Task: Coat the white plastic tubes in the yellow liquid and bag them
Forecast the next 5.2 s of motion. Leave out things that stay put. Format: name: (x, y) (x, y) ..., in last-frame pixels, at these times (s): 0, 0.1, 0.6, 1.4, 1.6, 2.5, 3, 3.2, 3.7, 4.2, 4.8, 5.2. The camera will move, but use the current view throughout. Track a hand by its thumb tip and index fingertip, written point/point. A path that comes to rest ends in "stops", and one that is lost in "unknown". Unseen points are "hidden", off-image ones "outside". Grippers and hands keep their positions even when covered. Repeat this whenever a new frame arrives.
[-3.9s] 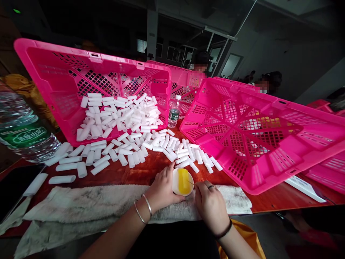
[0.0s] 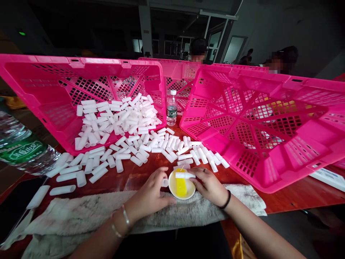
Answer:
slim white plastic tube: (185, 176) (185, 176) (184, 175) (195, 186) (199, 199) hidden hidden hidden hidden hidden hidden hidden
wide white plastic tube: (164, 183) (171, 180) (170, 180) (177, 185) (187, 200) hidden hidden hidden hidden hidden hidden hidden
slim white plastic tube: (222, 160) (222, 160) (222, 160) (222, 160) (222, 160) (222, 161) (185, 178) (186, 178) (185, 178) (190, 180) hidden hidden
wide white plastic tube: hidden hidden hidden hidden hidden (144, 174) (159, 182) (169, 183) (171, 183) (164, 177) (210, 249) hidden
left hand: (172, 199)/(170, 180) (179, 204)/(174, 173) (181, 204)/(177, 173) (176, 188)/(182, 180) (189, 207)/(190, 206) (146, 177)/(150, 174) (168, 185)/(169, 179) (180, 200)/(175, 182) (181, 204)/(177, 183) (168, 181)/(169, 177) outside/(216, 252) (151, 167)/(152, 166)
right hand: (192, 180)/(186, 172) (192, 180)/(186, 174) (192, 180)/(187, 176) (201, 190)/(196, 184) (204, 196)/(199, 201) (226, 164)/(226, 162) (193, 183)/(185, 177) (194, 182)/(188, 173) (194, 183)/(189, 179) (198, 185)/(194, 179) (219, 232)/(219, 244) (217, 156)/(220, 166)

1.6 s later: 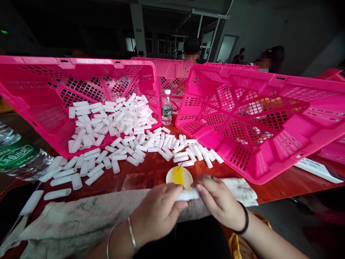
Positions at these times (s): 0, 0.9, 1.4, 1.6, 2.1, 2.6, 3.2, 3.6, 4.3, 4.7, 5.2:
slim white plastic tube: (217, 156) (217, 157) (181, 175) (182, 175) (181, 175) (185, 176) hidden hidden hidden hidden hidden
wide white plastic tube: hidden (141, 174) (156, 180) (166, 181) (168, 180) (160, 175) (205, 239) hidden hidden hidden hidden
slim white plastic tube: hidden hidden (209, 160) (209, 160) (209, 160) (209, 160) (209, 160) (210, 160) (182, 177) stops
wide white plastic tube: hidden hidden hidden hidden hidden hidden hidden (143, 165) (166, 176) (170, 177) (169, 177)
left hand: (185, 201)/(186, 201) (143, 176)/(146, 174) (165, 183)/(165, 177) (177, 196)/(171, 180) (177, 200)/(174, 180) (164, 178)/(165, 175) (209, 249)/(211, 241) (147, 167)/(149, 165) (176, 200)/(171, 169) (179, 202)/(175, 172) (180, 201)/(175, 171)
right hand: (198, 190)/(194, 195) (220, 159)/(220, 158) (189, 179)/(181, 174) (189, 179)/(183, 170) (190, 179)/(185, 176) (193, 181)/(189, 175) (212, 222)/(213, 234) (211, 152)/(215, 162) (190, 182)/(183, 177) (189, 183)/(184, 178) (190, 181)/(186, 172)

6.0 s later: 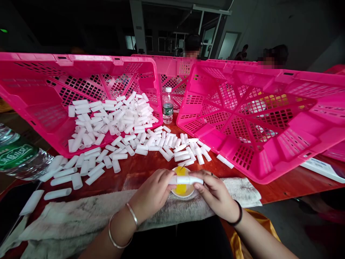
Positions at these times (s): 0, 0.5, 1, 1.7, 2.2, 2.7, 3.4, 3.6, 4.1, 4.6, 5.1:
slim white plastic tube: hidden hidden (211, 162) (185, 181) (187, 183) (189, 181) hidden hidden hidden hidden hidden
wide white plastic tube: hidden hidden (135, 160) (169, 177) (169, 176) (165, 175) hidden hidden hidden hidden hidden
slim white plastic tube: hidden hidden hidden hidden hidden hidden hidden (207, 156) (190, 179) (186, 182) (188, 184)
wide white plastic tube: hidden hidden hidden hidden hidden hidden hidden (126, 164) (148, 183) (170, 177) (169, 178)
left hand: (171, 183)/(175, 176) (162, 193)/(165, 177) (138, 164)/(139, 160) (181, 203)/(176, 171) (181, 203)/(175, 171) (169, 179)/(171, 175) (150, 185)/(154, 167) (124, 165)/(130, 163) (152, 187)/(154, 178) (180, 204)/(175, 172) (180, 202)/(176, 173)
right hand: (196, 185)/(190, 175) (240, 234)/(241, 232) (208, 164)/(211, 166) (192, 185)/(186, 182) (192, 187)/(188, 182) (195, 185)/(192, 179) (242, 236)/(236, 219) (213, 159)/(213, 167) (197, 184)/(190, 176) (192, 188)/(189, 171) (194, 187)/(190, 180)

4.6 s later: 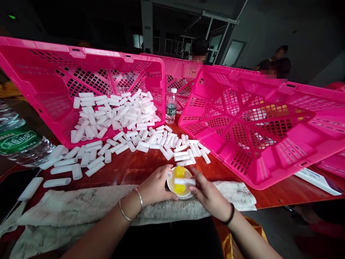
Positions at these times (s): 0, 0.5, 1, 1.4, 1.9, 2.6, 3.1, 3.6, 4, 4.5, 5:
wide white plastic tube: (169, 175) (169, 175) (169, 175) (169, 175) (164, 170) (222, 251) hidden hidden hidden hidden hidden
slim white plastic tube: hidden hidden hidden hidden (207, 156) (207, 156) (205, 154) (188, 170) (188, 175) (186, 181) (189, 185)
wide white plastic tube: hidden hidden hidden hidden hidden hidden (149, 160) (158, 176) (172, 179) stops
left hand: (177, 202)/(175, 170) (178, 200)/(176, 172) (179, 200)/(176, 172) (178, 199)/(176, 171) (172, 181)/(170, 170) (192, 232)/(192, 199) (151, 164)/(151, 163) (153, 180)/(160, 179) (179, 205)/(176, 172) (180, 202)/(176, 172) (179, 202)/(177, 172)
right hand: (191, 187)/(189, 170) (193, 186)/(189, 180) (194, 189)/(189, 187) (193, 190)/(187, 186) (194, 189)/(189, 185) (222, 235)/(230, 248) (203, 153)/(200, 145) (191, 175)/(184, 171) (190, 180)/(186, 174) (192, 188)/(186, 184) (193, 190)/(190, 182)

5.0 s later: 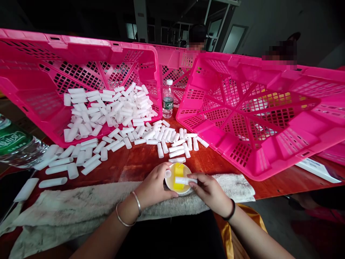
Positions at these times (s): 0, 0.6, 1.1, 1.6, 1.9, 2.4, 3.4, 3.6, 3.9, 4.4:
wide white plastic tube: (168, 174) (168, 172) (191, 204) hidden hidden hidden hidden hidden hidden hidden
slim white plastic tube: hidden hidden hidden (177, 160) (175, 160) (197, 173) (185, 175) (182, 178) (182, 179) (187, 183)
wide white plastic tube: hidden hidden hidden hidden hidden (149, 136) (149, 177) (152, 179) (153, 180) (161, 185)
left hand: (176, 196)/(174, 167) (177, 195)/(172, 168) (192, 208)/(191, 212) (172, 171)/(171, 169) (160, 153)/(158, 148) (152, 143)/(155, 143) (149, 182)/(152, 171) (153, 184)/(155, 173) (156, 186)/(157, 177) (162, 189)/(165, 178)
right hand: (190, 184)/(187, 177) (191, 188)/(184, 187) (196, 193)/(197, 205) (244, 239)/(237, 218) (179, 157)/(177, 159) (206, 173)/(195, 166) (191, 179)/(186, 170) (191, 182)/(184, 180) (191, 185)/(184, 180) (193, 188)/(188, 181)

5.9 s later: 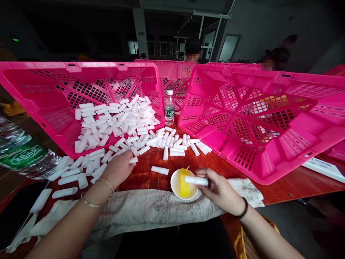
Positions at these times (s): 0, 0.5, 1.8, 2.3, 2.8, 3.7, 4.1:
slim white plastic tube: (196, 181) (187, 177) (189, 187) (189, 187) (192, 185) hidden hidden
wide white plastic tube: (133, 160) (140, 180) (175, 179) (175, 179) (172, 177) hidden hidden
left hand: (133, 163)/(133, 161) (144, 182)/(142, 175) (184, 204)/(181, 172) (185, 203)/(180, 172) (181, 189)/(176, 174) (129, 178)/(127, 168) (113, 177)/(111, 177)
right hand: (201, 184)/(196, 177) (199, 183)/(188, 176) (197, 190)/(192, 184) (199, 193)/(192, 190) (200, 192)/(195, 187) (228, 241)/(220, 214) (167, 164)/(163, 164)

